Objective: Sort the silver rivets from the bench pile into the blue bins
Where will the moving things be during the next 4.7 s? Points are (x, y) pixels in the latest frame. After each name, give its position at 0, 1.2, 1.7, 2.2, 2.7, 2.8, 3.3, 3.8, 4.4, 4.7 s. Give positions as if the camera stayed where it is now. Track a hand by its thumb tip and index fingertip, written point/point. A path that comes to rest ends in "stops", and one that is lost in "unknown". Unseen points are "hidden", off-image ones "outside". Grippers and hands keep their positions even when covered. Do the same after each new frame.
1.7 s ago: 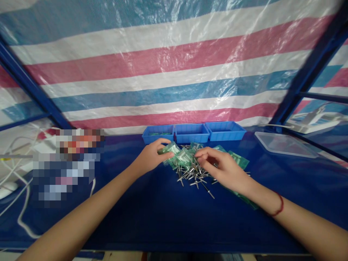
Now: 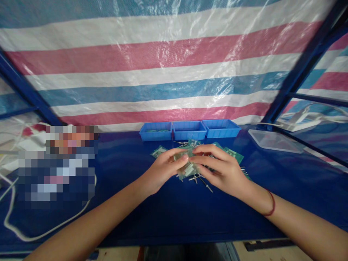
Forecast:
small green plastic packet: (159, 152) (165, 153) (167, 146) (188, 148) (189, 141) (187, 141) (184, 140) (150, 118) hidden hidden
small green plastic packet: (184, 156) (161, 124) hidden hidden hidden hidden hidden hidden hidden hidden
left hand: (191, 156)/(190, 154) (169, 155)/(166, 144) (172, 146)/(172, 148) (186, 150)/(192, 149) (188, 145)/(192, 145) (187, 144)/(189, 145) (183, 146)/(182, 148) (149, 118)/(140, 112) (180, 150)/(177, 149) (179, 153)/(177, 150)
right hand: (199, 165)/(191, 163) (163, 119)/(164, 124) (187, 147)/(186, 147) (191, 139)/(192, 146) (191, 146)/(194, 135) (189, 148)/(191, 141) (189, 146)/(194, 150) (194, 143)/(192, 138) (194, 148)/(193, 152) (191, 152)/(189, 157)

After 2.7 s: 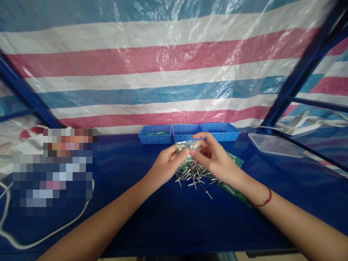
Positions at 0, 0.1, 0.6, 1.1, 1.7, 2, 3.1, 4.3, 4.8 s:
small green plastic packet: (188, 147) (186, 147) (184, 145) (149, 122) hidden hidden hidden hidden hidden
small green plastic packet: (180, 161) (180, 161) (180, 161) (180, 161) (181, 159) (179, 157) (182, 152) (162, 132) hidden
left hand: (187, 150)/(191, 149) (186, 150)/(188, 150) (182, 151)/(181, 152) (148, 121)/(139, 115) (179, 154)/(176, 153) (178, 158)/(176, 154) (179, 151)/(177, 146) (162, 130)/(161, 130) (175, 144)/(171, 149)
right hand: (190, 152)/(193, 140) (188, 153)/(190, 146) (188, 151)/(193, 156) (193, 148)/(192, 142) (194, 152)/(192, 157) (191, 157)/(189, 162) (193, 149)/(189, 142) (194, 148)/(196, 138) (196, 145)/(197, 137)

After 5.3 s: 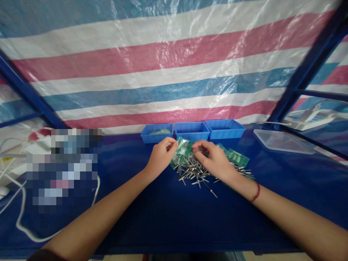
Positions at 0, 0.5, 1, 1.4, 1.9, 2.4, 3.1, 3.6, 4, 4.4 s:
small green plastic packet: (183, 148) (188, 147) (184, 151) (190, 152) (161, 126) hidden hidden hidden hidden hidden
small green plastic packet: (221, 149) (221, 149) (221, 149) (221, 149) (221, 149) (221, 149) (209, 141) (192, 144) stops
left hand: (178, 144)/(177, 146) (188, 150)/(188, 149) (184, 152)/(187, 150) (184, 151)/(184, 141) (159, 125)/(153, 119) (157, 129)/(157, 126) (190, 153)/(192, 147) (189, 149)/(188, 154) (181, 137)/(193, 151) (189, 144)/(187, 152)
right hand: (195, 150)/(193, 151) (191, 150)/(197, 157) (194, 145)/(190, 144) (190, 151)/(192, 148) (202, 141)/(202, 126) (221, 143)/(223, 145) (211, 138)/(212, 130) (193, 153)/(193, 147) (202, 147)/(196, 147) (205, 141)/(198, 133)

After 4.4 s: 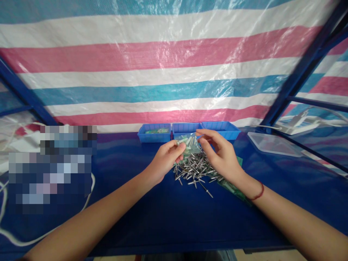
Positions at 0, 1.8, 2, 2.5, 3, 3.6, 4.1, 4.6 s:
small green plastic packet: (239, 161) hidden (226, 150) (189, 148) (191, 146) (186, 146) (180, 137) (163, 128)
left hand: (187, 144)/(185, 151) (166, 137)/(165, 134) (180, 148)/(180, 145) (189, 151)/(189, 152) (180, 137)/(188, 150) (188, 147)/(189, 148) (179, 138)/(176, 134) (163, 128)/(159, 126)

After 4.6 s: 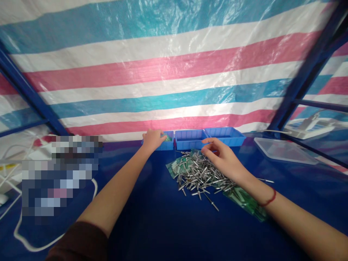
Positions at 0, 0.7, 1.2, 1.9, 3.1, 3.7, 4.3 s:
small green plastic packet: (175, 168) (175, 167) (174, 157) (182, 163) hidden hidden hidden
left hand: (166, 136)/(163, 134) (178, 164)/(173, 162) (173, 152)/(170, 155) (181, 163)/(185, 162) unknown
right hand: (203, 148)/(202, 144) (196, 162)/(193, 161) (192, 164)/(191, 162) (191, 158)/(191, 161) (192, 166)/(192, 147) (198, 158)/(198, 143) (195, 163)/(192, 157)

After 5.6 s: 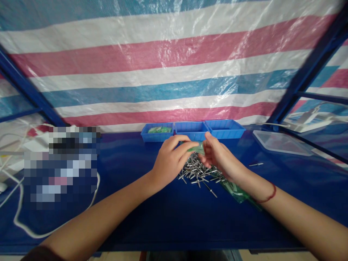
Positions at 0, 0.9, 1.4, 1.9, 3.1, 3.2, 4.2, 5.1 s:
small green plastic packet: (196, 149) (158, 120) hidden hidden hidden hidden hidden hidden
small green plastic packet: (195, 146) (195, 146) (195, 146) (196, 146) (198, 135) (203, 143) hidden hidden
left hand: (192, 150)/(198, 146) (158, 120)/(152, 114) (169, 127)/(168, 128) (196, 144)/(190, 149) (191, 139)/(193, 139) (194, 144)/(199, 141) (157, 128)/(158, 130) (190, 153)/(191, 155)
right hand: (204, 134)/(202, 154) (202, 139)/(200, 139) (205, 136)/(205, 133) (206, 138)/(208, 133) (208, 131)/(202, 145) (208, 132)/(202, 147) (207, 133)/(206, 136) (201, 143)/(201, 140)

